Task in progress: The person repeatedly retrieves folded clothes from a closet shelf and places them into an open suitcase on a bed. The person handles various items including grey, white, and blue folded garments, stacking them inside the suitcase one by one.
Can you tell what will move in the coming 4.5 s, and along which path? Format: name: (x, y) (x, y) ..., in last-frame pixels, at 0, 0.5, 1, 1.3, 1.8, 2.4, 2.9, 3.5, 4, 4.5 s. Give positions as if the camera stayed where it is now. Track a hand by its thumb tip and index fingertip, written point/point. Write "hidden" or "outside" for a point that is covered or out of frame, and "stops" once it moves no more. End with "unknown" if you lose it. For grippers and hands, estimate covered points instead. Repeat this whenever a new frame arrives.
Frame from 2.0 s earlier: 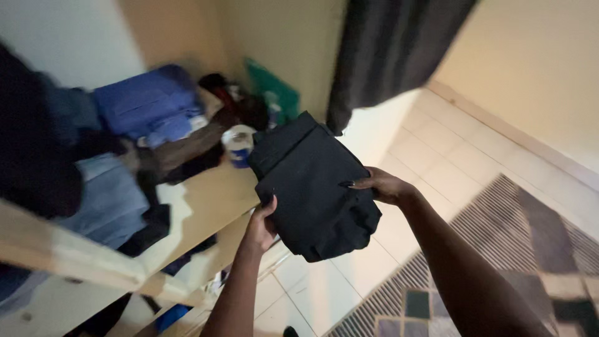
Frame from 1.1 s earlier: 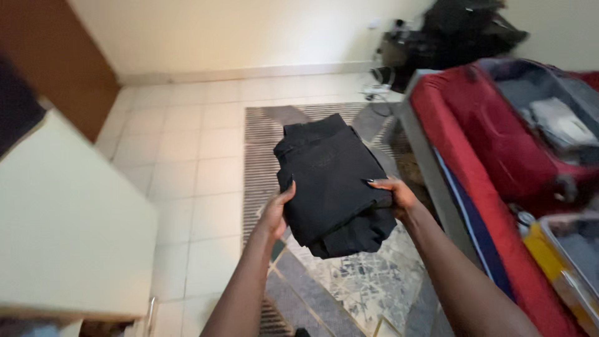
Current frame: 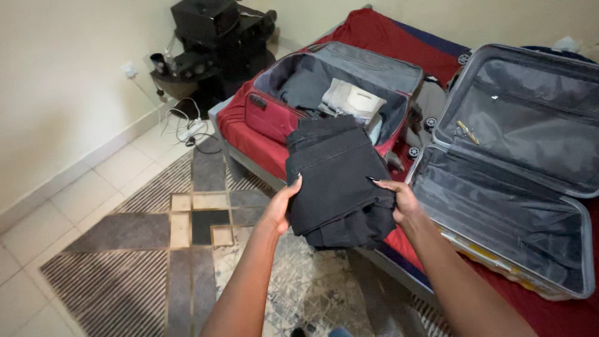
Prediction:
folded black jeans: (338, 183) (344, 130) (326, 97) (314, 85) (305, 91) (303, 85) (305, 83) (299, 69) stops
left hand: (299, 178)/(312, 183) (311, 123)/(319, 135) (303, 93)/(308, 102) (284, 74)/(294, 84) (263, 87)/(281, 89) (300, 97)/(290, 82) (289, 110)/(298, 102) (302, 83)/(309, 55) (311, 86)/(321, 62) (365, 135)/(385, 121)
right hand: (380, 183)/(372, 183) (380, 134)/(371, 134) (358, 101)/(352, 104) (342, 92)/(337, 91) (326, 95)/(322, 96) (314, 106)/(325, 110) (300, 100)/(305, 92) (323, 91)/(343, 70) (328, 97)/(350, 76) (369, 149)/(400, 134)

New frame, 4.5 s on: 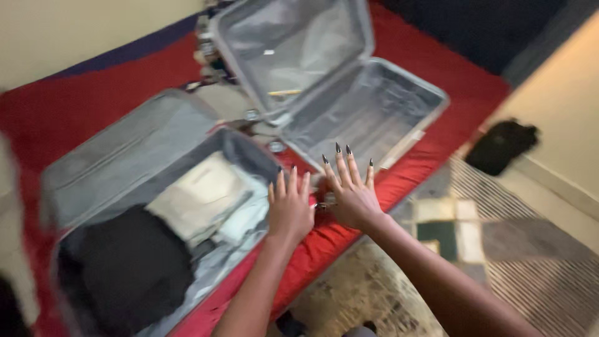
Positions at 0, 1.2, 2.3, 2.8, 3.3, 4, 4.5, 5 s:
left hand: (312, 205)/(305, 172) outside outside outside outside unknown
right hand: (326, 206)/(327, 163) outside outside outside outside unknown

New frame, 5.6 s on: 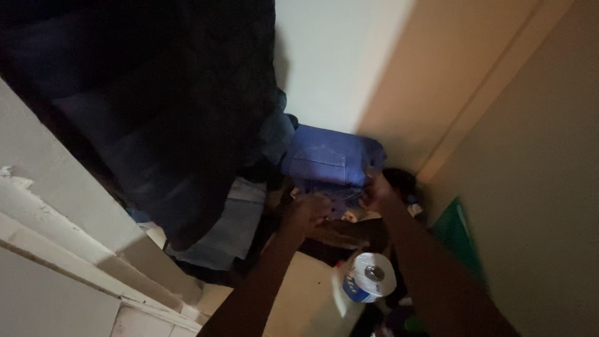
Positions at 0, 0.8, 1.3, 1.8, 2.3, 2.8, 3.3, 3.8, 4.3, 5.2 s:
folded blue jeans with back pocket: (332, 157) (360, 156) (356, 169) (345, 185) (341, 220) (337, 321) outside outside hidden hidden
left hand: (313, 195)/(324, 198) (302, 201)/(312, 207) (299, 173)/(304, 178) (309, 191)/(309, 187) (290, 219)/(300, 213) (287, 266)/(301, 257) outside/(324, 325) outside outside unknown
right hand: (370, 166)/(361, 171) (397, 172)/(391, 164) (395, 187)/(388, 180) (391, 191)/(377, 189) (419, 232)/(388, 220) (394, 324)/(380, 301) outside outside unknown

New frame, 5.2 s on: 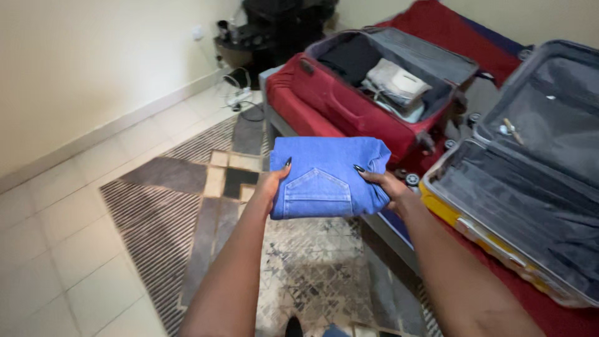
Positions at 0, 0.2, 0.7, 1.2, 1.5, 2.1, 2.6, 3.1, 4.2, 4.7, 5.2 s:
folded blue jeans with back pocket: (328, 177) (347, 148) (382, 92) (389, 65) (382, 52) (350, 48) (352, 41) (355, 17) (361, 24) hidden hidden
left hand: (289, 168)/(294, 172) (310, 142)/(312, 150) (348, 93)/(348, 103) (361, 69)/(359, 80) (359, 59)/(356, 70) (332, 65)/(330, 65) (339, 66)/(328, 73) (357, 54)/(353, 32) (439, 117)/(465, 99) (460, 214)/(511, 210) (432, 306)/(483, 335)
right hand: (363, 176)/(354, 174) (379, 152)/(370, 149) (409, 104)/(400, 108) (411, 83)/(404, 87) (404, 72)/(397, 76) (392, 68)/(396, 68) (399, 72)/(404, 72) (398, 77)/(404, 78) (446, 137)/(487, 135) (462, 239)/(511, 271) (407, 334)/outside

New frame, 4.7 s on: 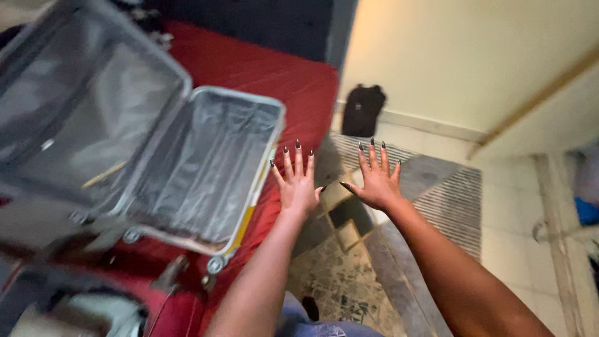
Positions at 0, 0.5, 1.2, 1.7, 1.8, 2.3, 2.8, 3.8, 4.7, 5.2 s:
left hand: (321, 190)/(309, 152) (406, 196)/(409, 162) (558, 204)/(585, 184) outside outside outside outside outside outside outside
right hand: (346, 185)/(362, 149) (436, 207)/(466, 185) (590, 241)/outside outside outside outside outside outside outside outside

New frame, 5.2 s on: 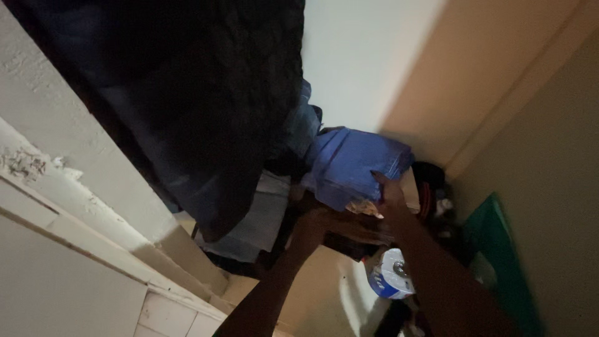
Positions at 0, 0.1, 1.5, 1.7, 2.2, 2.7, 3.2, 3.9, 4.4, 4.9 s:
folded blue jeans with hems showing: (357, 168) (365, 175) outside outside outside outside hidden hidden hidden hidden
left hand: (324, 224)/(328, 216) (323, 216)/(325, 214) (328, 286)/(344, 299) outside outside outside unknown
right hand: (375, 175)/(366, 171) (383, 180)/(376, 176) outside outside outside outside unknown

